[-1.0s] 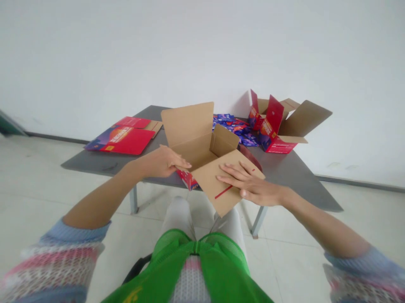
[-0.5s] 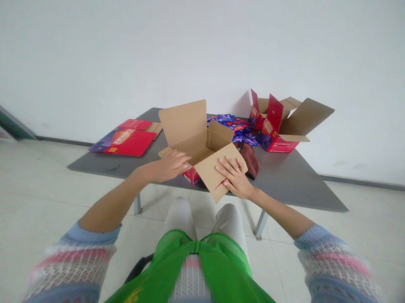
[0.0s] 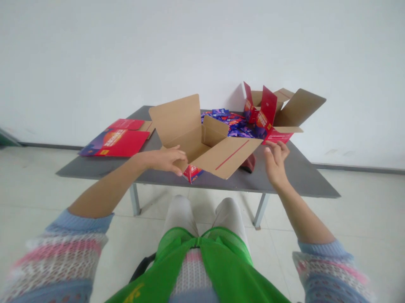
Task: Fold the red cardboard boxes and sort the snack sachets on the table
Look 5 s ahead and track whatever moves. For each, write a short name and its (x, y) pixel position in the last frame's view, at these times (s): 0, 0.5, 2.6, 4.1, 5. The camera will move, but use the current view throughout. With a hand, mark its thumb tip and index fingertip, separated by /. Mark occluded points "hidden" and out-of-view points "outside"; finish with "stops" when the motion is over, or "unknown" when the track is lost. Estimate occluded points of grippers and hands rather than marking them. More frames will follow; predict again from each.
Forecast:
red cardboard box: (199, 150) (217, 136) (302, 151) stops
left hand: (185, 174)/(187, 167) (222, 187)/(215, 184) (261, 154)/(268, 154) (131, 157)/(143, 150) (116, 149)/(117, 145)
right hand: (266, 151)/(265, 142) (252, 210)/(253, 178) (365, 188)/(369, 180) (206, 166)/(203, 168) (214, 160)/(210, 161)

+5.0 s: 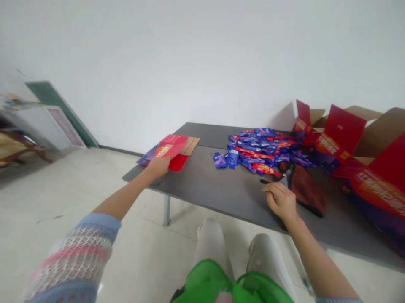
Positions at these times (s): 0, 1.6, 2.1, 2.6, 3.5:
red cardboard box: (167, 149) hidden hidden (264, 178) (289, 203)

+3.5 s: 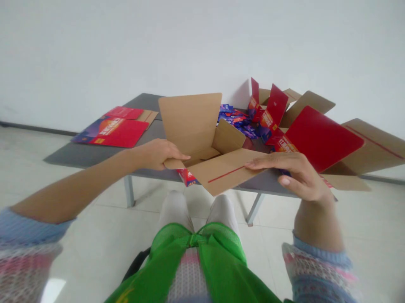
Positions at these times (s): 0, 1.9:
left hand: (176, 162)/(186, 155) (213, 178)/(214, 170)
right hand: (282, 180)/(250, 169) (181, 132)/(188, 137)

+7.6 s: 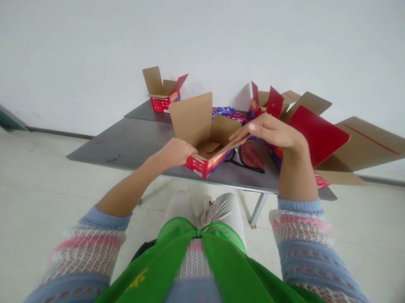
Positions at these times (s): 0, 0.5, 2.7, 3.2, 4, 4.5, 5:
red cardboard box: (206, 141) (211, 146) (198, 141) (196, 141) (135, 101) (143, 109) (145, 107)
left hand: (189, 156)/(196, 156) (197, 161)/(204, 153) (207, 160)/(203, 158) (208, 161)/(204, 156) (143, 114)/(135, 110) (146, 121)/(142, 119) (148, 117)/(143, 109)
right hand: (246, 115)/(244, 129) (239, 184)/(231, 164) unknown

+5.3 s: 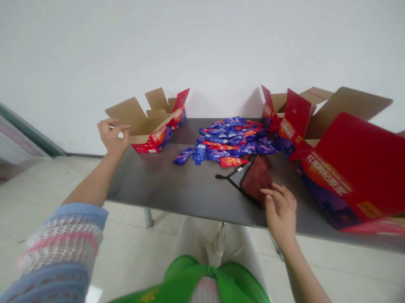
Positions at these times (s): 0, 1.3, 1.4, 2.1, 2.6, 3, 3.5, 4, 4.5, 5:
brown and grey cloth: (254, 178) (253, 172) (254, 174) (253, 173) (265, 167) (276, 161) (267, 167) (275, 163) (227, 179) (223, 177)
blue snack sachet: (184, 156) (184, 156) (184, 156) (184, 156) (184, 156) (186, 155) (188, 152) (201, 164) (218, 181) (215, 181)
left hand: (132, 131)/(131, 129) (183, 172)/(182, 176) (183, 172)/(181, 177) (184, 170)/(181, 174) (188, 168)/(185, 171) (185, 165)/(182, 161) (183, 160)/(182, 154) unknown
right hand: (268, 197)/(263, 191) (245, 193)/(257, 181) (245, 193)/(256, 182) (242, 193)/(257, 174) (249, 177)/(268, 166) (272, 169)/(285, 167) (263, 177)/(270, 173) (271, 165)/(280, 161) (223, 174)/(224, 171) (224, 173)/(223, 166)

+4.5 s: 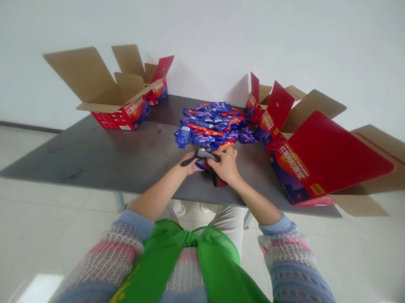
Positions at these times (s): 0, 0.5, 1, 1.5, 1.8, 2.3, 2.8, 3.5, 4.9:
brown and grey cloth: (212, 162) (207, 161) (224, 150) (198, 172) (207, 154) (200, 166) (203, 158) (195, 170) (212, 160)
blue snack sachet: (200, 165) (198, 165) (198, 159) (194, 177) (198, 168) (191, 172) (198, 168) (193, 176) (195, 170)
left hand: (204, 154)/(205, 154) (201, 171)/(203, 165) (193, 164)/(194, 163) (197, 171)/(195, 169) (192, 168)/(193, 169) (192, 166)/(193, 166) (190, 169)/(191, 168) (197, 167)/(193, 167) (190, 167)/(188, 170)
right hand: (207, 158)/(208, 155) (208, 157)/(206, 150) (221, 139)/(222, 133) (201, 170)/(196, 158) (206, 154)/(208, 146) (197, 166)/(197, 152) (204, 159)/(204, 148) (195, 169)/(192, 159) (209, 158)/(210, 147)

